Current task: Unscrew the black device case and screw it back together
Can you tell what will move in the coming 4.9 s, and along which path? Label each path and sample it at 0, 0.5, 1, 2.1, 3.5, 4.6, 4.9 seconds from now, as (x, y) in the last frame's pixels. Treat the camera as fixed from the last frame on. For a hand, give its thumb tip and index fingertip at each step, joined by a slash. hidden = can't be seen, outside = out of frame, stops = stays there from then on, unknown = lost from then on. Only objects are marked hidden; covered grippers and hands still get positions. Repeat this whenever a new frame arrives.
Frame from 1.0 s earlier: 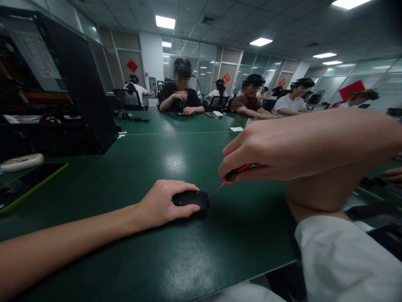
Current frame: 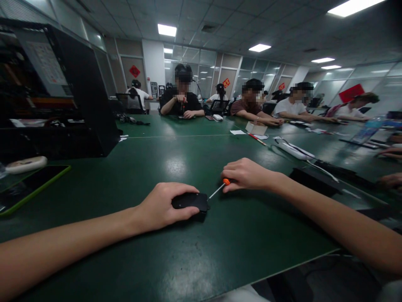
orange and black screwdriver: (226, 182) (221, 183) (223, 182) (209, 193) (208, 195) (197, 186) (197, 187)
black case base with green circuit board: (192, 211) (192, 209) (193, 211) (193, 210) (191, 210) (186, 205) (186, 205)
flat black case lid: (190, 201) (190, 201) (190, 201) (190, 200) (189, 199) (179, 170) (178, 171)
left hand: (197, 210)/(200, 194) (197, 211)/(200, 195) (196, 212)/(199, 195) (197, 213)/(199, 194) (198, 209)/(201, 194) (182, 172)/(181, 172) (174, 170)/(182, 164)
right hand: (223, 192)/(225, 182) (218, 190)/(224, 183) (220, 188)/(226, 182) (214, 195)/(206, 189) (213, 200)/(209, 195) (209, 192)/(201, 188) (210, 196)/(201, 190)

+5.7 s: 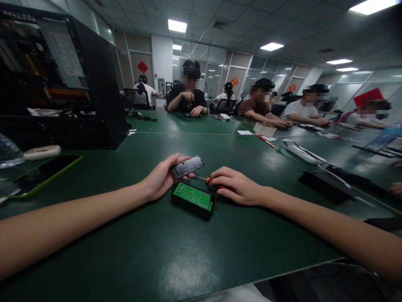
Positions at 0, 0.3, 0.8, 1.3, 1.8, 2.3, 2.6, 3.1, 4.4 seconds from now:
orange and black screwdriver: (209, 180) (209, 180) (209, 180) (209, 180) (209, 180) (209, 180) (209, 180) (209, 180) (184, 206)
black case base with green circuit board: (193, 200) (193, 200) (191, 198) (254, 139) (284, 161) stops
flat black case lid: (187, 167) (188, 167) (187, 167) (188, 166) (189, 164) (201, 176) (220, 155) (284, 153) (286, 153)
left hand: (179, 155)/(192, 158) (177, 153)/(192, 158) (176, 153)/(192, 158) (186, 174)/(188, 160) (189, 172)/(185, 164) (196, 176)/(199, 175) (196, 179)/(197, 164) (193, 179)/(201, 169) (169, 205)/(174, 210)
right hand: (218, 193)/(209, 188) (218, 192)/(209, 186) (191, 224)/(185, 185) (252, 143)/(250, 129) (271, 151)/(275, 148) (204, 172)/(205, 180) (227, 163)/(222, 159) (286, 154)/(286, 153) (281, 152)/(276, 150)

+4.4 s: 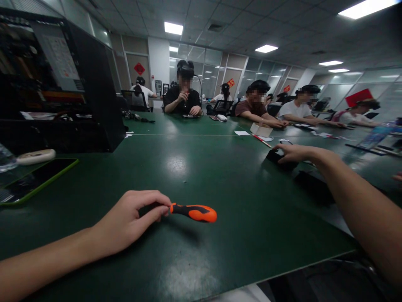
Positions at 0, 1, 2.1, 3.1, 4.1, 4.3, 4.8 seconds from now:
orange and black screwdriver: (182, 210) (177, 180) (183, 159) (208, 166) (212, 173) (214, 177) (210, 177)
closed black device case: (312, 185) (321, 187) (197, 199) stops
left hand: (167, 208)/(173, 213) (169, 189)/(171, 189) (175, 176)/(177, 176) (192, 203)/(195, 189) stops
right hand: (277, 153)/(273, 150) (314, 180)/(325, 184) (179, 177)/(178, 165) (207, 172)/(206, 164) (220, 171)/(207, 173) (223, 179)/(208, 176) (212, 177)/(206, 179)

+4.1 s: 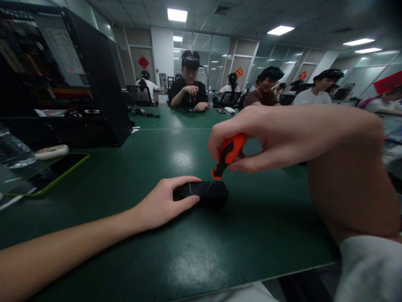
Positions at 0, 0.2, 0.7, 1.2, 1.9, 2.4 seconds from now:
orange and black screwdriver: (221, 166) (224, 171) (219, 170) (214, 177) (233, 159) (226, 162)
left hand: (199, 197)/(203, 182) (200, 197)/(203, 183) (200, 197)/(204, 183) (200, 205)/(204, 185) stops
right hand: (230, 164)/(217, 166) (234, 172)/(217, 170) (222, 171)/(215, 173) (220, 179)/(202, 183) (237, 151)/(231, 159) (229, 155)/(221, 163)

